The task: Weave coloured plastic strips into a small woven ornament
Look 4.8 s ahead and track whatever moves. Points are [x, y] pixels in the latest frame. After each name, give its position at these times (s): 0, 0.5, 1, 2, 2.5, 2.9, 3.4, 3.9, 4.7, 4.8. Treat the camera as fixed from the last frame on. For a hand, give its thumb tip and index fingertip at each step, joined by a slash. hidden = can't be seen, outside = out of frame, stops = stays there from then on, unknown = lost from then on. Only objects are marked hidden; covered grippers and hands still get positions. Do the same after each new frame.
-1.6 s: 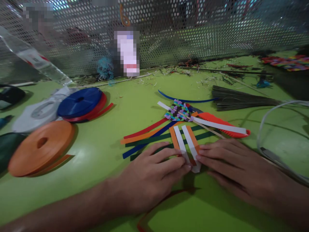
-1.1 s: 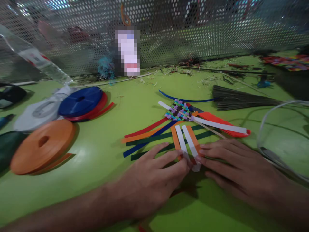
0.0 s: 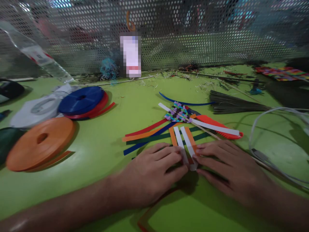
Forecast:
left hand: [183, 180]/[188, 168] [184, 179]/[191, 166] [183, 179]/[190, 166] [181, 179]/[187, 168] [180, 176]/[186, 166] [181, 176]/[188, 167] [180, 178]/[188, 165] [182, 178]/[183, 170] [182, 180]/[180, 176] [183, 180]/[180, 177]
right hand: [201, 164]/[194, 162] [202, 164]/[194, 161] [204, 164]/[193, 160] [206, 167]/[192, 161] [205, 168]/[193, 161] [199, 165]/[193, 162] [198, 165]/[192, 163] [199, 174]/[195, 164] [203, 172]/[192, 164] [202, 172]/[192, 163]

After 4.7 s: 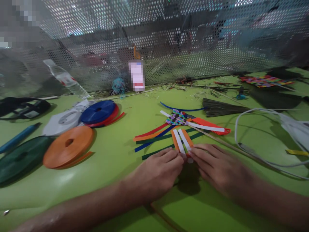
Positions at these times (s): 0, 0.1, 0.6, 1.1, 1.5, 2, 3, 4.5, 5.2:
left hand: [181, 168]/[180, 166] [181, 167]/[180, 167] [181, 169]/[183, 163] [180, 168]/[183, 165] [180, 167]/[184, 163] [179, 165]/[184, 163] stops
right hand: [197, 161]/[190, 156] [196, 161]/[189, 156] [198, 163]/[191, 158] [200, 161]/[187, 153] [203, 163]/[185, 154] [205, 163]/[186, 155] [204, 161]/[187, 156] [204, 164]/[192, 159] [214, 171]/[197, 165]

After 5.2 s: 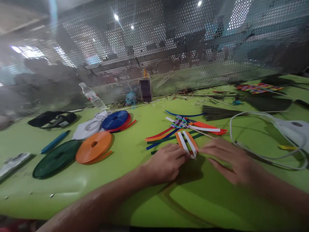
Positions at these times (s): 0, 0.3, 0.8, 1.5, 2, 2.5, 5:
folded orange and white plastic strips: [187, 144] [187, 143] [188, 144] [192, 149] [196, 157] stops
folded red plastic strip: [165, 191] [171, 190] [186, 170] [211, 135] [204, 135] [213, 140] [219, 158]
left hand: [182, 161]/[189, 158] [179, 162]/[189, 157] [182, 160]/[189, 157] [184, 171]/[190, 169] [185, 176]/[196, 173] [187, 178]/[195, 175] [190, 173]/[195, 171]
right hand: [210, 160]/[196, 155] [199, 176]/[192, 183] [206, 124]/[210, 122] [210, 128]/[206, 126] [209, 125]/[199, 123] [206, 133]/[202, 133] [198, 157]/[194, 155]

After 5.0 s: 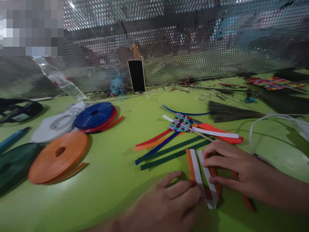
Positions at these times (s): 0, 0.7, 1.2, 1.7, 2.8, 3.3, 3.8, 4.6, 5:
folded red plastic strip: [240, 184] [238, 164] [238, 153] hidden [238, 184] [233, 157] [252, 176] [253, 165] [243, 163]
multicoloured woven ornament on a stick: [182, 123] [182, 123] [182, 123] [182, 123] [167, 132] [162, 127] [152, 120] [156, 120] [157, 125]
long white plastic strip: [208, 132] [208, 132] [208, 132] [208, 132] [208, 132] [208, 132] [208, 132] [189, 134] [192, 135]
left hand: [199, 207]/[205, 201] [199, 208]/[203, 203] [199, 207]/[201, 202] [199, 210]/[205, 200] [170, 154]/[175, 142] [156, 133]/[158, 137] [149, 127]/[148, 132] [153, 131]/[152, 134] [161, 140]/[157, 137]

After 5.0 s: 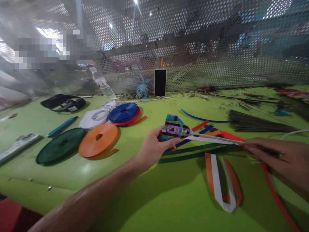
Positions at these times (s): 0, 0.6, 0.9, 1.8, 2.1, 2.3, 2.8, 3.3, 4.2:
folded red plastic strip: [268, 177] [267, 176] [267, 176] [268, 167] stops
multicoloured woven ornament on a stick: [174, 128] [176, 131] [176, 131] [180, 132] [182, 131] [182, 130] [183, 130] [183, 130] [210, 115]
long white plastic strip: [211, 140] [212, 140] [212, 140] [216, 141] [217, 141] [217, 142] [216, 143] [215, 143] [210, 142]
left hand: [182, 139]/[178, 136] [183, 143]/[178, 138] [183, 143]/[179, 138] [186, 146]/[182, 137] [185, 150]/[181, 137] [185, 149]/[181, 134] [187, 148]/[181, 138] [185, 146]/[180, 137] [163, 162]/[166, 159]

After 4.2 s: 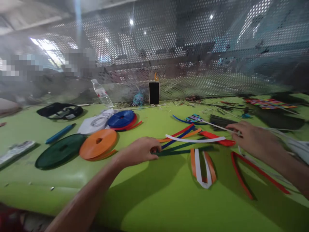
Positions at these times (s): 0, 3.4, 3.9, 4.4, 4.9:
multicoloured woven ornament on a stick: [195, 119] [149, 146] [144, 165] [161, 177] [163, 181]
right hand: [233, 131]/[227, 128] [191, 162]/[180, 158] [178, 212]/[170, 198] [176, 205]/[176, 201] [172, 173]/[174, 190]

